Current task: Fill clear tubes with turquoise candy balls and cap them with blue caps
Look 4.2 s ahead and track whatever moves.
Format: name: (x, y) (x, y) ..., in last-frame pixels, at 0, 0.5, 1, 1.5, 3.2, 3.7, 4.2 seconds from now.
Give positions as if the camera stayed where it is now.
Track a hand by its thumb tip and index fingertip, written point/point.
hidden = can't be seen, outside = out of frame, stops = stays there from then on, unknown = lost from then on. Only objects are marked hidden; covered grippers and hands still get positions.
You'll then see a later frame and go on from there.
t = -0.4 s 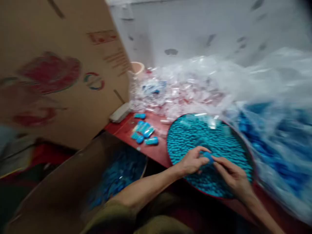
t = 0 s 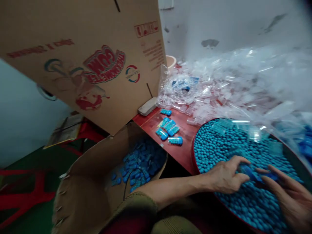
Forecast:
clear tube of turquoise candy: (239, 174) (235, 184) (263, 196) (250, 193) (144, 124) stops
blue cap: (250, 172) (239, 170) (258, 179) (242, 176) (146, 119) stops
left hand: (251, 181)/(252, 165) (252, 178)/(254, 168) (257, 187)/(258, 172) (245, 183)/(250, 173) unknown
right hand: (259, 178)/(264, 165) (235, 188)/(250, 164) (244, 195)/(254, 172) (240, 198)/(244, 173) (269, 202)/(256, 188) (264, 178)/(261, 162) (242, 164)/(240, 159)

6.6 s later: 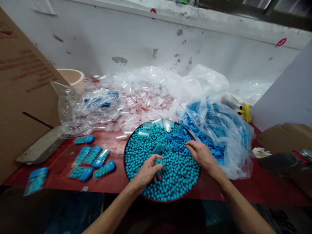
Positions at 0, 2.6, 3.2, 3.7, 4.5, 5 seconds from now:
clear tube of turquoise candy: (156, 168) (172, 173) (142, 165) (93, 159) stops
blue cap: hidden (165, 159) (144, 155) (87, 165) stops
clear tube of turquoise candy: hidden hidden (157, 151) (157, 149) (161, 154) (156, 163)
left hand: (164, 164)/(162, 160) (169, 160)/(165, 153) (146, 159)/(145, 151) (154, 153)/(154, 145) (161, 157)/(160, 155) (161, 157)/(160, 157)
right hand: (185, 147)/(182, 148) (155, 183)/(157, 154) (159, 182)/(161, 152) (164, 150)/(160, 144) (177, 144)/(175, 139) (180, 155)/(171, 155)

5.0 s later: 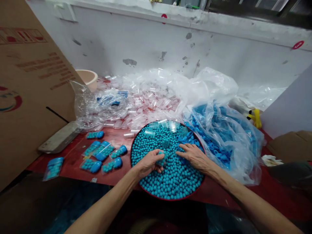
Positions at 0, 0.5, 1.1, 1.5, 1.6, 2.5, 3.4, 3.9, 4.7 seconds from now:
clear tube of turquoise candy: (161, 161) (162, 158) (165, 164) (162, 164) (165, 164) (168, 168) (110, 155) (104, 158) (104, 158)
blue cap: hidden (172, 146) (165, 156) (167, 160) (170, 163) (167, 156) (128, 153) (105, 150) (105, 150)
clear tube of turquoise candy: (166, 143) (166, 143) (166, 143) (166, 143) (166, 143) (166, 143) (166, 143) (165, 144) (166, 155)
blue cap: hidden hidden hidden hidden hidden (188, 160) (186, 159) (177, 142) (169, 148)
left hand: (166, 155)/(165, 155) (167, 159)/(167, 155) (167, 160)/(167, 151) (170, 162)/(170, 156) (172, 165)/(172, 159) (170, 160)/(170, 154) (127, 147)/(124, 138) (168, 145)/(166, 141) (170, 153)/(169, 144)
right hand: (185, 156)/(176, 155) (175, 150)/(170, 144) (171, 159)/(164, 152) (175, 161)/(170, 151) (177, 156)/(173, 148) (163, 174)/(167, 152) (189, 154)/(186, 149) (178, 144)/(175, 140) (173, 150)/(168, 149)

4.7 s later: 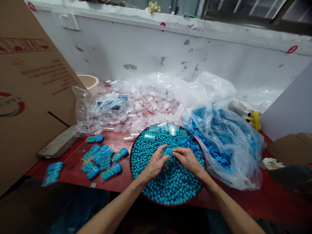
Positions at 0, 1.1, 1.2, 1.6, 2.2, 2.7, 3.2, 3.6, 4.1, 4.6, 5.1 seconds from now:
clear tube of turquoise candy: (166, 159) (162, 164) (160, 165) (167, 166) (170, 174) (170, 175) (107, 156) (108, 162) stops
blue cap: (169, 152) (165, 157) (163, 157) (170, 158) (168, 162) (167, 163) (115, 151) (112, 155) stops
bunch of clear tubes: hidden hidden hidden hidden (158, 131) (158, 131) (158, 131) (159, 130) (168, 141) (169, 152) (161, 156)
left hand: (170, 157)/(168, 147) (165, 155)/(165, 152) (165, 158)/(166, 154) (171, 165)/(170, 150) (173, 166)/(173, 158) (172, 165)/(172, 162) (116, 151)/(113, 144) (150, 139)/(149, 131) (165, 151)/(168, 139) (165, 155)/(168, 152) (159, 177)/(163, 169)
right hand: (173, 154)/(168, 153) (178, 156)/(176, 147) (180, 154)/(177, 146) (173, 162)/(170, 153) (166, 186)/(168, 156) (165, 182)/(166, 158) (171, 166)/(168, 156) (169, 136)/(171, 125) (176, 147)/(172, 140) (172, 154)/(170, 155) (171, 168)/(168, 165)

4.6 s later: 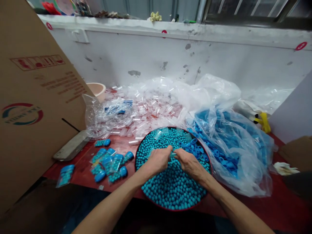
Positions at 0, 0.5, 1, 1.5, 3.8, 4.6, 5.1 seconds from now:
bunch of clear tubes: (172, 155) (164, 159) (161, 166) (167, 168) (176, 168) (166, 167) (169, 161)
left hand: (169, 158)/(171, 155) (163, 179)/(167, 172) (165, 183)/(168, 172) (168, 179)/(167, 160) (176, 174)/(176, 163) (163, 178)/(165, 160) (164, 173)/(166, 158)
right hand: (176, 157)/(173, 158) (175, 171)/(172, 168) (162, 160)/(158, 153) (173, 168)/(170, 173) (171, 166)/(168, 166) (154, 139)/(152, 132) (171, 151)/(166, 149)

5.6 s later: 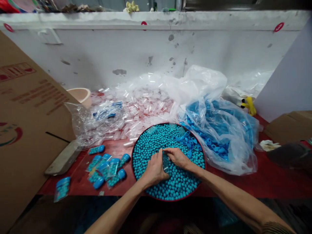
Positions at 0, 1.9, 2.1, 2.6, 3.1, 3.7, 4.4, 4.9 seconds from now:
bunch of clear tubes: (166, 162) (163, 150) (163, 151) (164, 157) (166, 156) (160, 155) (159, 162) (161, 164)
left hand: (167, 175)/(162, 150) (171, 155)/(161, 139) (170, 157)/(160, 139) (163, 161)/(161, 155) (166, 160)/(167, 156) (159, 158)/(159, 158) (162, 160)/(162, 156) (164, 163)/(165, 158)
right hand: (168, 154)/(161, 153) (161, 142)/(159, 138) (159, 146)/(157, 140) (183, 143)/(183, 143) (179, 158)/(179, 161) (176, 152)/(175, 152) (180, 151)/(174, 147) (179, 153)/(177, 155)

